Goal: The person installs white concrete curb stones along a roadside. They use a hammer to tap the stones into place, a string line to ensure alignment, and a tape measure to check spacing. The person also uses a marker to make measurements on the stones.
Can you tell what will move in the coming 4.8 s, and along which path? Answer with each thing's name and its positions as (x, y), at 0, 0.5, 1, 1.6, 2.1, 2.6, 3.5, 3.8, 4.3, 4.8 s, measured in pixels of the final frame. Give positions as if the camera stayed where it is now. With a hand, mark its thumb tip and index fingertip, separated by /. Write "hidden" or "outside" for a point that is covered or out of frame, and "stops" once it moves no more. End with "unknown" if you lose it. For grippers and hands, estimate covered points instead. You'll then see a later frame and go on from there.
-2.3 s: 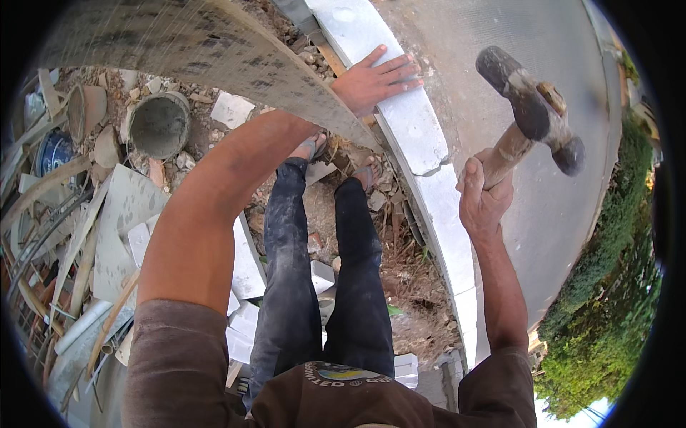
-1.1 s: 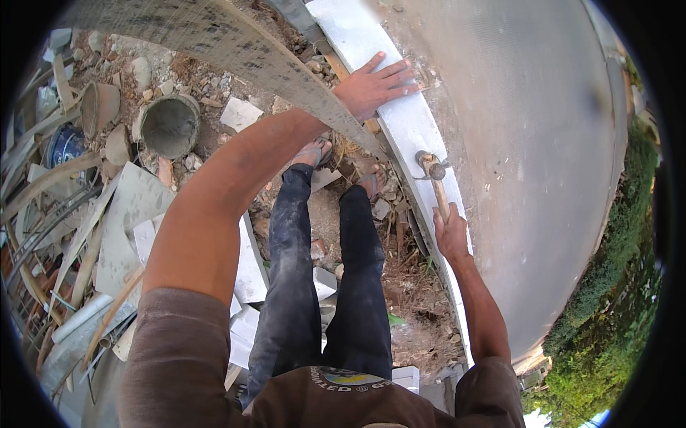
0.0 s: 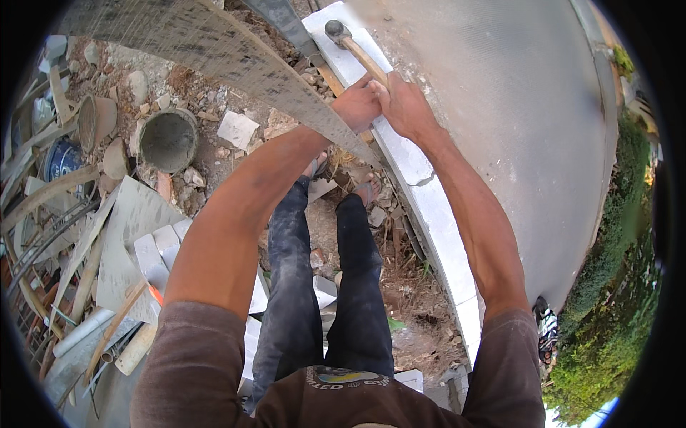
wooden-handled hammer: (357, 51) (425, 171) (435, 168) (467, 135) (441, 168) (399, 249) hidden hidden (260, 326) (293, 349)
left hand: (368, 118)/(388, 103) (375, 118)/(409, 103) (371, 94)/(405, 77) (346, 82)/(384, 56) (346, 85)/(382, 59) (313, 125)/(322, 81) (267, 126)/(272, 117) (297, 221)/(298, 210) (257, 212)/(256, 199) (269, 215)/(272, 205)
right hand: (380, 86)/(395, 87) (428, 204)/(435, 205) (431, 202)/(437, 205) (429, 171)/(438, 168) (426, 200)/(432, 204) (405, 288)/(413, 292) (243, 292)/(239, 287) (220, 269)/(215, 263) (256, 350)/(259, 345) (268, 314)/(269, 306)

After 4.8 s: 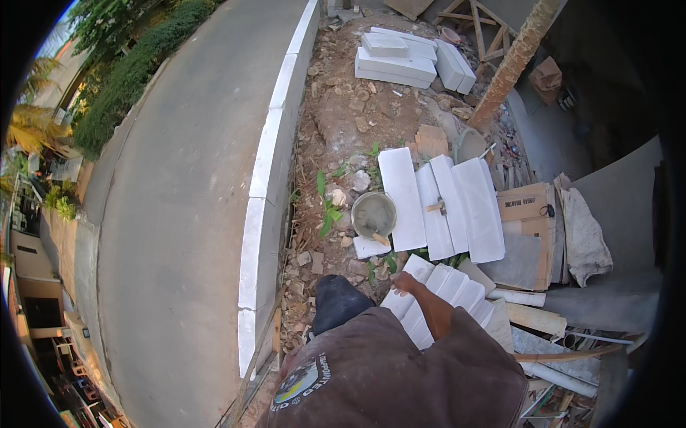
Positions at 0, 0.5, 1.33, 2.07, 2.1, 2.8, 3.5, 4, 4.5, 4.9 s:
left hand: (304, 350)/(307, 346) (306, 365)/(308, 362) (328, 364)/(328, 361) (326, 364)/(326, 362) (326, 362)/(325, 359) (319, 371)/(321, 367) (269, 354)/(273, 354) (271, 356)/(275, 355) stops
right hand: (393, 283)/(391, 283) (358, 276)/(361, 278) (310, 265)/(312, 266) (302, 323)/(304, 322) (300, 328)/(302, 327) (274, 352)/(274, 349) (283, 351)/(283, 349) (289, 351)/(289, 350) (273, 350)/(275, 349) (268, 352)/(270, 351)

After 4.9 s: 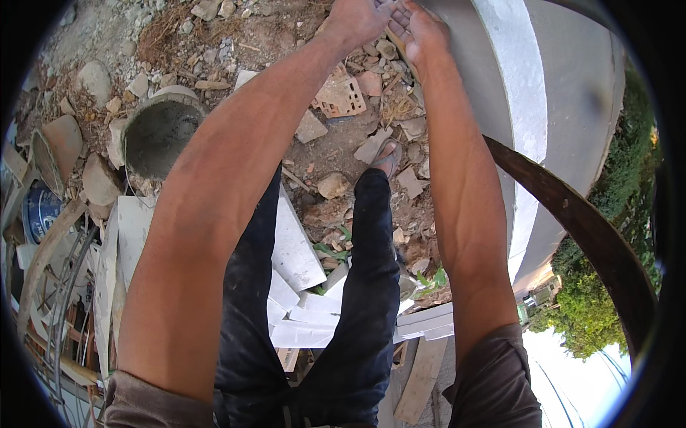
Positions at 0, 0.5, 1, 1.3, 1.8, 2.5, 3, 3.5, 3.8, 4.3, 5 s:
thin white string line: hidden hidden hidden hidden hidden hidden hidden hidden (393, 9) (375, 3) hidden
left hand: (393, 3)/(387, 8) outside outside outside outside outside outside outside (400, 14)/(391, 15) (368, 7)/(358, 8) outside

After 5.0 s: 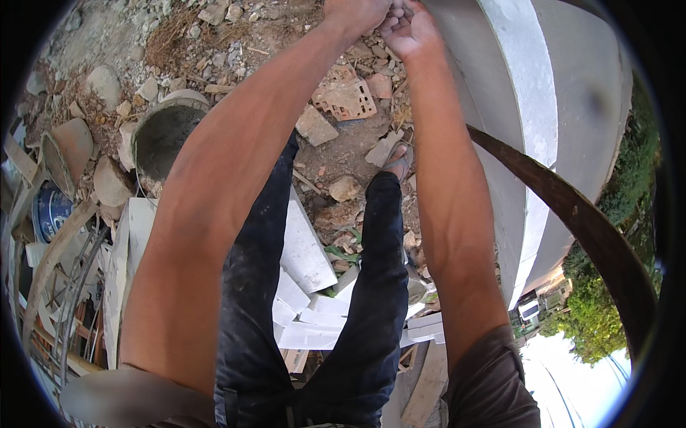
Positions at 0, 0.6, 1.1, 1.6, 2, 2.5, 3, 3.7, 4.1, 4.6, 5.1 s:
thin white string line: hidden hidden (385, 7) (397, 12) (407, 17) (414, 13) (411, 9) hidden hidden hidden hidden
left hand: outside outside/(375, 15) (373, 4)/(376, 15) outside/(409, 4) (402, 45)/(400, 46) (382, 9)/(384, 20) outside/(400, 4) outside/(399, 5) outside outside (381, 1)/(388, 15)
right hand: outside/(398, 0) outside/(404, 1) (400, 1)/(394, 8) (402, 2)/(391, 5) (410, 7)/(397, 1) (420, 25)/(411, 19) (420, 24)/(421, 17) outside/(400, 0) outside outside outside/(383, 4)

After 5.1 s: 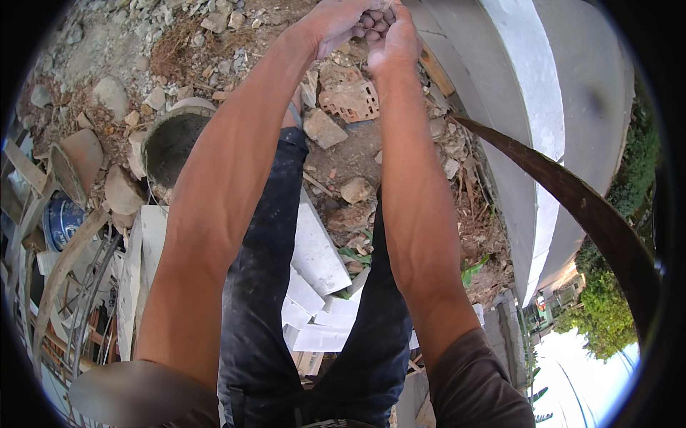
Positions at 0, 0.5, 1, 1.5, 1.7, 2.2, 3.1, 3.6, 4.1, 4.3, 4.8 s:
thin white string line: hidden (391, 20) (361, 24) (384, 17) (393, 14) (414, 10) (412, 5) (418, 14) (376, 49) (284, 9) outside
left hand: (382, 2)/(389, 16) (375, 0)/(385, 11) (331, 42)/(337, 51) (277, 3)/(287, 3) (295, 19)/(303, 15) (350, 15)/(360, 13) (425, 54)/(424, 48) (409, 87)/(413, 80) (338, 157)/(331, 152) (227, 67)/(226, 44) (220, 25)/(223, 8)
right hand: outside/(384, 5) (404, 25)/(397, 22) (406, 3)/outside outside outside (441, 14)/(423, 3) (436, 12)/(419, 4) (441, 20)/(430, 14) (454, 80)/(444, 72) (443, 13)/(433, 9) outside

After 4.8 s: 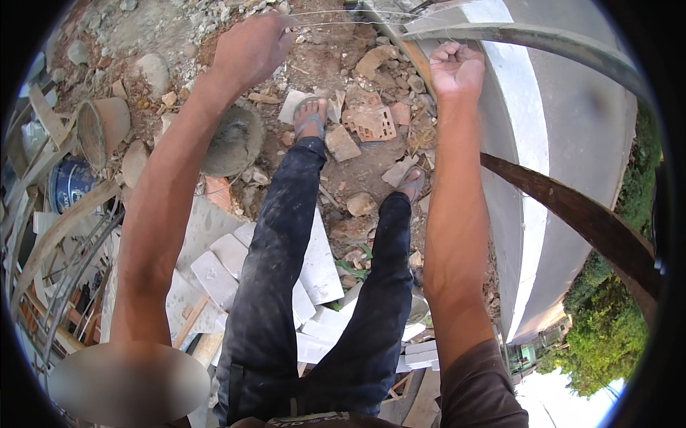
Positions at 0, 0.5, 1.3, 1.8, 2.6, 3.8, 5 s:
thin white string line: (345, 18) (470, 114) (395, 103) (392, 70) hidden (577, 423) (566, 425)
left hand: (289, 34)/(291, 20) (452, 122)/(457, 102) (431, 115)/(429, 71) (453, 50)/(450, 49) (536, 103)/(523, 99) unknown
right hand: (465, 43)/(459, 43) (498, 188)/(477, 193) (315, 251)/(322, 218) (353, 212)/(341, 195) (566, 195)/(555, 188) outside unknown

